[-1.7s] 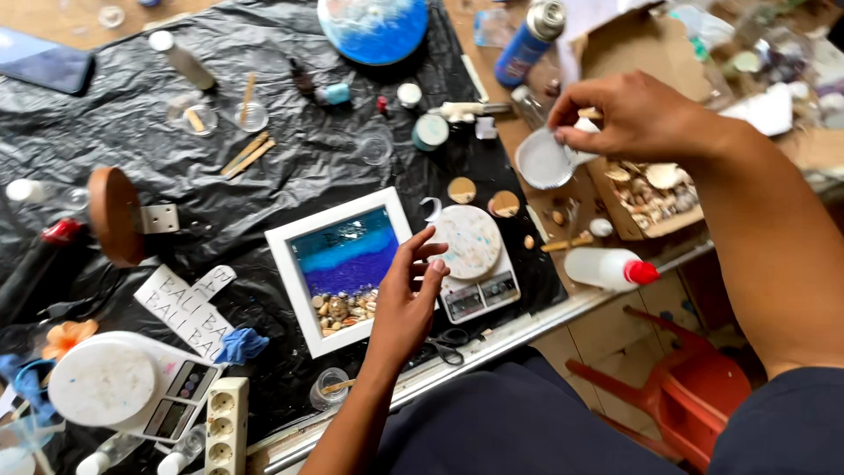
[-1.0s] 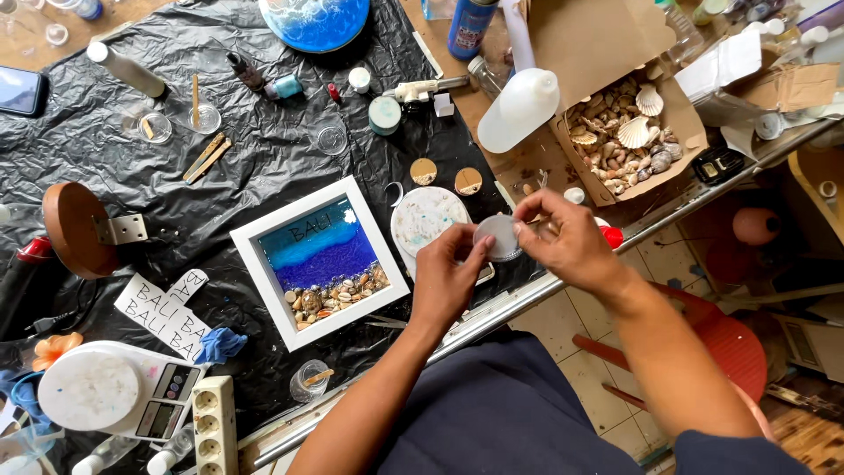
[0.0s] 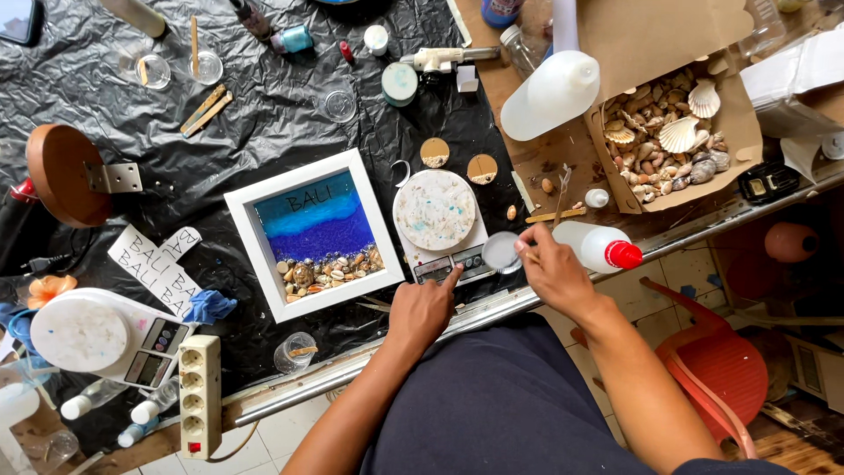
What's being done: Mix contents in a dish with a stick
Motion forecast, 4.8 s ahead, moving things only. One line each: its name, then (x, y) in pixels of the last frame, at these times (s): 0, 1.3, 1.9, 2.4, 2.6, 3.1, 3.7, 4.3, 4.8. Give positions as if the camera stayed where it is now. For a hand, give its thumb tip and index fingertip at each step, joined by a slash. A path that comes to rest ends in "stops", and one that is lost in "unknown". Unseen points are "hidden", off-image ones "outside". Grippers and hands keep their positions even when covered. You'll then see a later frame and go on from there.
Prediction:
small translucent mixing dish: (502, 252) (439, 217) (442, 206) stops
clear plastic resin cup: (295, 352) (295, 352) (295, 360) (297, 362) (294, 367) (313, 368) (408, 253) (424, 222) (426, 221)
wooden stir stick: (303, 351) (303, 351) (304, 350) (306, 350) (301, 356) (324, 358) (430, 248) (460, 207) (466, 205)
wooden stir stick: hidden hidden (489, 228) (494, 229) hidden hidden hidden (511, 229) (513, 227)
left hand: (447, 297)/(459, 268) (315, 385)/(256, 378) (317, 363)/(285, 350) (316, 365)/(288, 351) (315, 369)/(284, 355) (339, 370)/(305, 346) (417, 273)/(409, 234) (419, 246)/(417, 206) (415, 242)/(414, 206)
right hand: (521, 246)/(522, 245) (453, 199)/(456, 195) (473, 221)/(474, 207) (472, 246)/(471, 235) (488, 267)/(480, 261) (476, 280)/(468, 268) (461, 239)/(452, 233) (486, 207)/(479, 203) (491, 204)/(485, 202)

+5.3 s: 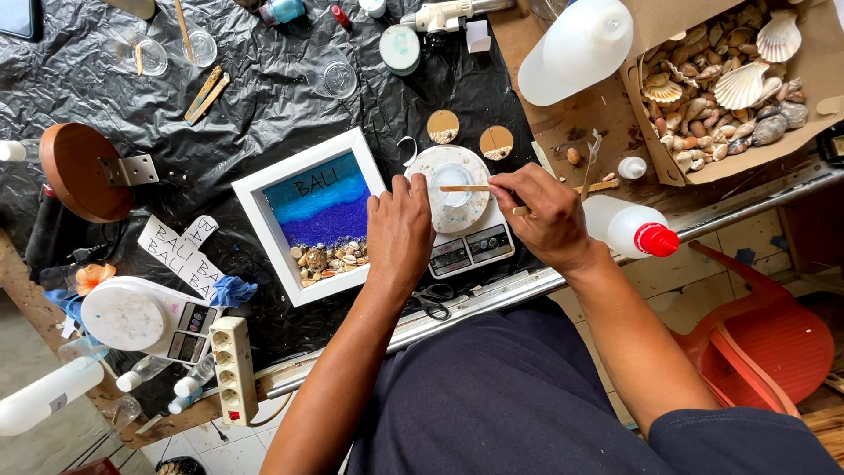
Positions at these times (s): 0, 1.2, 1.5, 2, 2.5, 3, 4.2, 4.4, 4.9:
clear plastic resin cup: (433, 203) (433, 201) (432, 202) (431, 203) (431, 203) (439, 205) (429, 202) (434, 206) (417, 248)
wooden stir stick: (468, 189) (472, 183) (473, 183) (485, 175) (479, 181) (457, 197) (480, 191) (473, 193) (439, 242)
wooden stir stick: (521, 211) (528, 208) (535, 205) (553, 198) (553, 205) (498, 221) (532, 224) (530, 235) (505, 257)
left hand: (418, 219)/(416, 186) (416, 217)/(416, 184) (420, 224)/(415, 188) (430, 232)/(419, 188) (426, 230)/(418, 189) (420, 220)/(422, 188) (438, 224)/(419, 183) (444, 228)/(424, 186) (434, 261)/(415, 227)
right hand: (497, 184)/(490, 185) (503, 180)/(495, 177) (508, 177)/(502, 173) (525, 170)/(521, 168) (521, 177)/(516, 174) (476, 193)/(472, 193) (505, 195)/(502, 188) (501, 203)/(498, 196) (467, 237)/(461, 231)

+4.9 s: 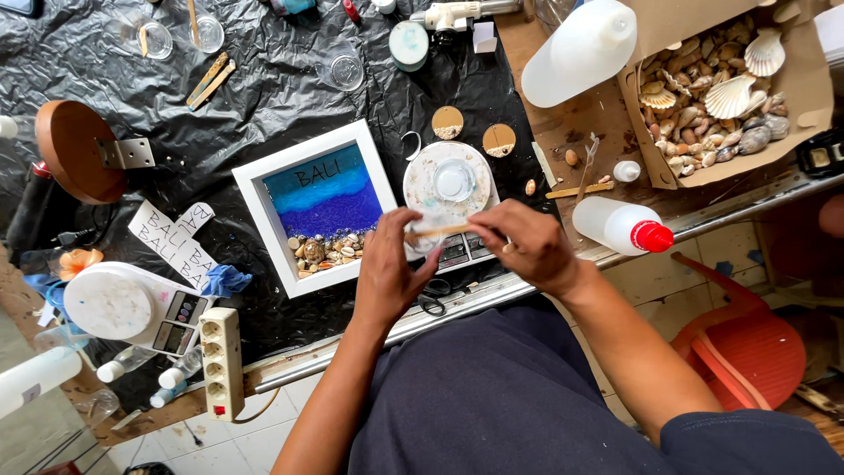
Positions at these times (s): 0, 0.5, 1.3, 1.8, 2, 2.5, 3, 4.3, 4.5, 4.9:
clear plastic resin cup: (421, 237) (312, 342) (273, 343) stops
wooden stir stick: (443, 231) (321, 329) (281, 340) stops
wooden stir stick: (508, 247) (498, 271) (483, 306) (520, 335) (517, 329) (508, 323) (513, 319) (275, 77) (215, 225) (233, 371)
crumpled blue cloth: (226, 281) (226, 281) (226, 281) (226, 281) (214, 290) (199, 318) (198, 302) (145, 334) (147, 357) (211, 374)
left hand: (436, 251)/(420, 217) (337, 336)/(297, 329) (237, 347)/(189, 331) (218, 293)/(211, 287) (201, 309)/(194, 299) (173, 310)/(188, 317) (188, 305)/(190, 307) (117, 352)/(124, 349) (102, 378)/(109, 372) (194, 393)/(209, 380)
right hand: (471, 227)/(465, 220) (436, 251)/(415, 248) (494, 284)/(472, 254) (546, 321)/(515, 290) (543, 315)/(514, 285) (528, 307)/(499, 280) (534, 303)/(507, 272) (267, 25)/(253, 81) (199, 197)/(210, 215) (202, 361)/(217, 364)

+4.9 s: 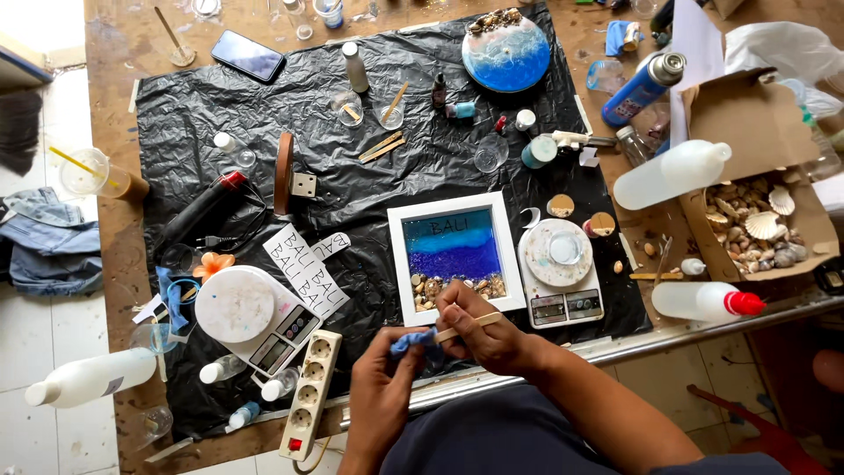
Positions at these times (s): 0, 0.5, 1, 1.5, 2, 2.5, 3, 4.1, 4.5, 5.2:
wooden stir stick: (468, 326) (563, 317) (644, 240) hidden hidden hidden (534, 369) (651, 348) hidden hidden
crumpled blue cloth: (413, 343) (372, 325) (350, 316) (351, 308) stops
small white flip-lid pigment jar: (525, 120) (525, 120) (525, 120) (525, 120) (522, 124) (530, 207) (511, 342) (620, 340) (601, 324) (546, 345)
left hand: (419, 345)/(428, 339) (378, 345)/(388, 341) (355, 321)/(348, 312) (357, 322)/(335, 298) (353, 328)/(326, 304) (441, 299)/(447, 281) (520, 357)/(505, 330) (654, 355)/(625, 333) (626, 339)/(603, 315) (579, 355)/(558, 332)
right hand: (448, 311)/(447, 322) (570, 290)/(533, 316) (629, 212)/(620, 187) (546, 144)/(554, 128) (519, 134)/(523, 116) (521, 221)/(534, 193) (508, 354)/(515, 327) (614, 357)/(607, 326) (609, 337)/(605, 309) (564, 338)/(563, 303)

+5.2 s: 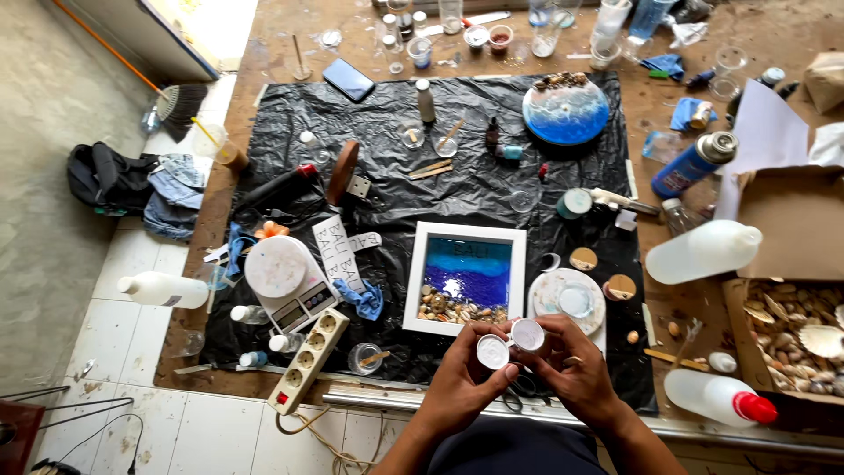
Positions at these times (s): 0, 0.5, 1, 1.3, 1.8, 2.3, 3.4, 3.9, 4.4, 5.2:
wooden stir stick: hidden (566, 365) (669, 387) (576, 386) (554, 365) (549, 369) (553, 379) stops
small white flip-lid pigment jar: (492, 352) (465, 341) (458, 348) (465, 354) (473, 367) (470, 368) (482, 369) (483, 373) (488, 374) (491, 377)
left hand: (515, 367)/(504, 343) (490, 356)/(482, 334) (483, 366)/(479, 343) (489, 373)/(487, 352) (495, 385)/(496, 366) (495, 387)/(492, 369) (508, 399)/(502, 364) (512, 410)/(506, 372) (516, 411)/(510, 372) (517, 414)/(514, 374)
right hand: (521, 360)/(527, 327) (521, 362)/(528, 319) (699, 389)/(669, 376) (563, 396)/(562, 377) (534, 369)/(531, 362) (544, 367)/(534, 364) (566, 385)/(549, 375) (562, 373)/(541, 371) stops

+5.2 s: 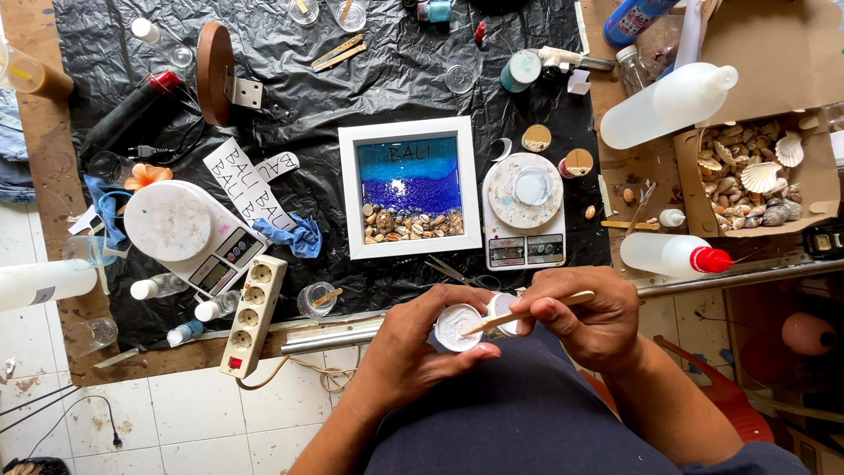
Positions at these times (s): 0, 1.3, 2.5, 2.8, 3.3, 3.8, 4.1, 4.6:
wooden stir stick: (527, 313) (657, 272) (563, 295) (597, 284) (580, 198) (560, 200) stops
small white flip-lid pigment jar: (459, 327) (478, 296) (494, 301) (476, 281) (311, 160) (337, 66) (348, 77) (344, 86)
left hand: (495, 356)/(483, 311) (511, 321)/(501, 283) (525, 328)/(520, 283) (511, 300)/(506, 264) (341, 164)/(326, 143) (361, 66)/(346, 60) (369, 83)/(355, 71) (359, 91)/(334, 57)
right hand: (538, 306)/(516, 306) (696, 273)/(664, 271) (583, 287)/(555, 287) (631, 279)/(596, 277) (586, 189)/(573, 190) (566, 195)/(556, 193) (557, 201)/(554, 192) (562, 202)/(553, 193)

